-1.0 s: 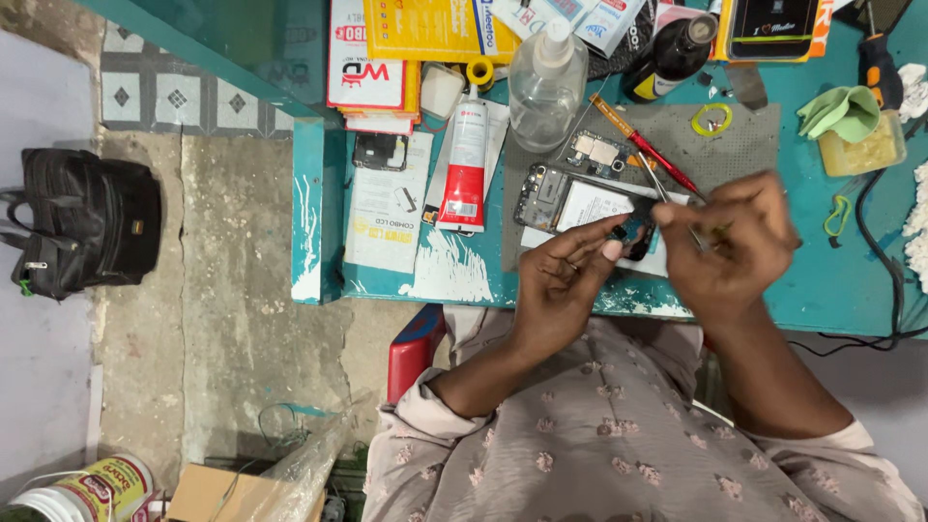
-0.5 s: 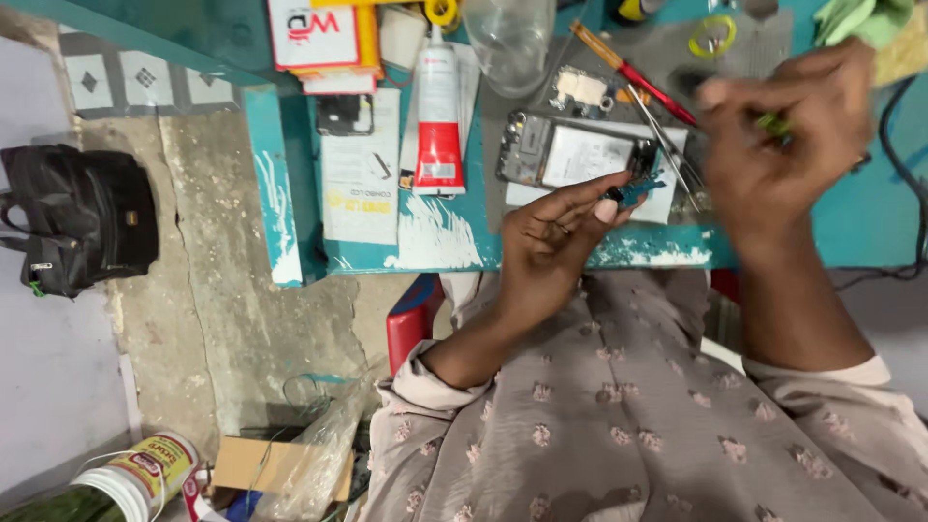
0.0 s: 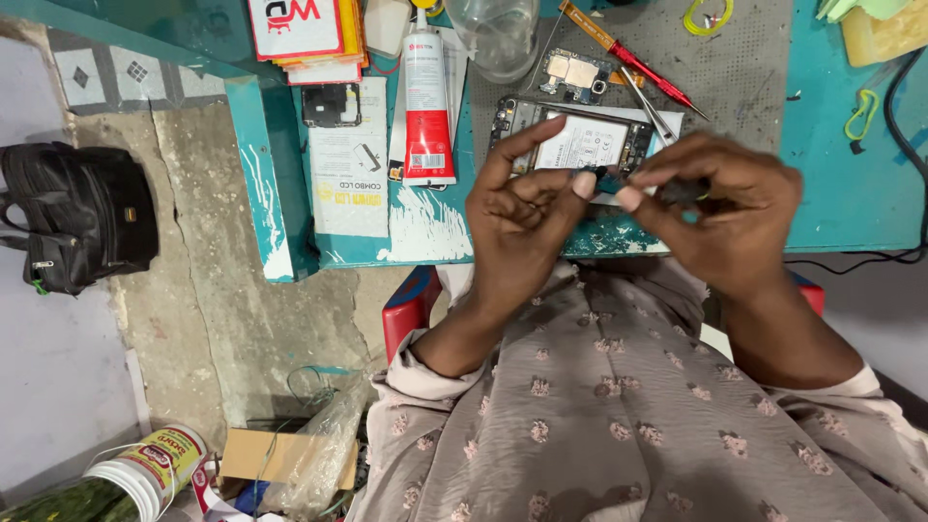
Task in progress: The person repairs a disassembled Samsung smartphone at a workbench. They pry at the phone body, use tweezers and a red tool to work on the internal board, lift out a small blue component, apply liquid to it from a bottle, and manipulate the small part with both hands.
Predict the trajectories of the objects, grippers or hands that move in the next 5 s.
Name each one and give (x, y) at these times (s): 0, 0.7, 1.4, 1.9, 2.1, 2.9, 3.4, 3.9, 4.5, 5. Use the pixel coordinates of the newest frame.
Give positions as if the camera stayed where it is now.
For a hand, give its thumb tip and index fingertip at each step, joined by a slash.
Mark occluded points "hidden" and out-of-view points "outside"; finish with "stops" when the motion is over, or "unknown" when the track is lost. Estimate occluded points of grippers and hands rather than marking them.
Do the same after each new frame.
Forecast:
small blue circuit board: (606, 184) (622, 185) (622, 175) (624, 175) (628, 175) (635, 176) (641, 174) (635, 176) (631, 166) (615, 162)
small black brush with green handle: (687, 191) (665, 173) (726, 123) (718, 148) (668, 193) (730, 211) (686, 210) (669, 198) (682, 177) (778, 123)
left hand: (588, 188)/(564, 127) (616, 208)/(615, 170) (612, 208)/(607, 168) (616, 205)/(609, 165) (616, 209)/(609, 167) (625, 209)/(618, 168) (625, 209)/(619, 167) (628, 201)/(595, 135) (622, 199)/(566, 117) (607, 194)/(559, 114)
right hand: (624, 196)/(647, 181) (644, 182)/(666, 151) (710, 132)/(727, 117) (694, 157)/(720, 142) (669, 190)/(690, 171) (652, 212)/(689, 176) (626, 191)/(661, 174) (643, 176)/(657, 173) (653, 173)/(661, 168) (756, 107)/(745, 113)

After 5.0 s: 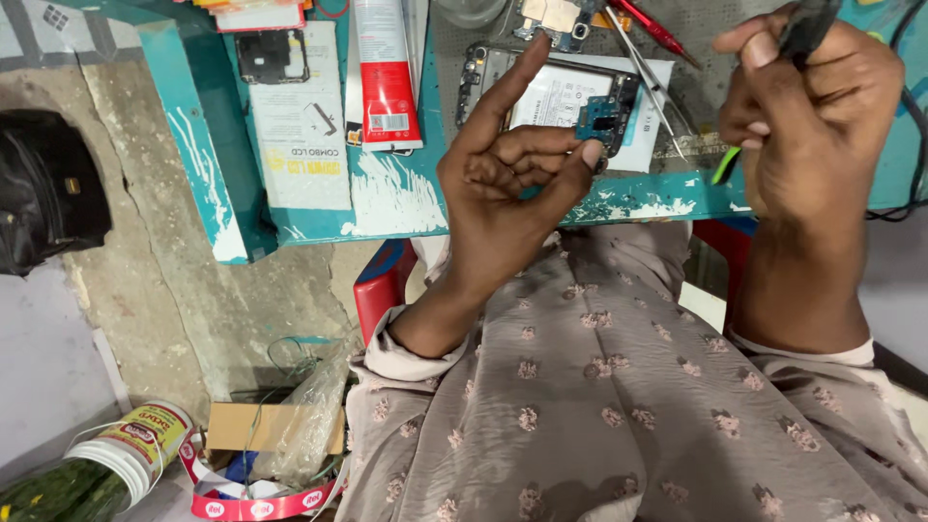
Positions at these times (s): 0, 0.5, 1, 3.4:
small blue circuit board: (599, 120) (618, 135) (605, 127) (455, 121)
small black brush with green handle: (780, 73) (679, 160) (690, 151) hidden
left hand: (589, 158)/(535, 65) (603, 169)/(598, 123) (584, 165)/(585, 113) (464, 157)/(434, 100)
right hand: (758, 53)/(743, 61) (678, 147)/(713, 135) (646, 124)/(680, 120) unknown

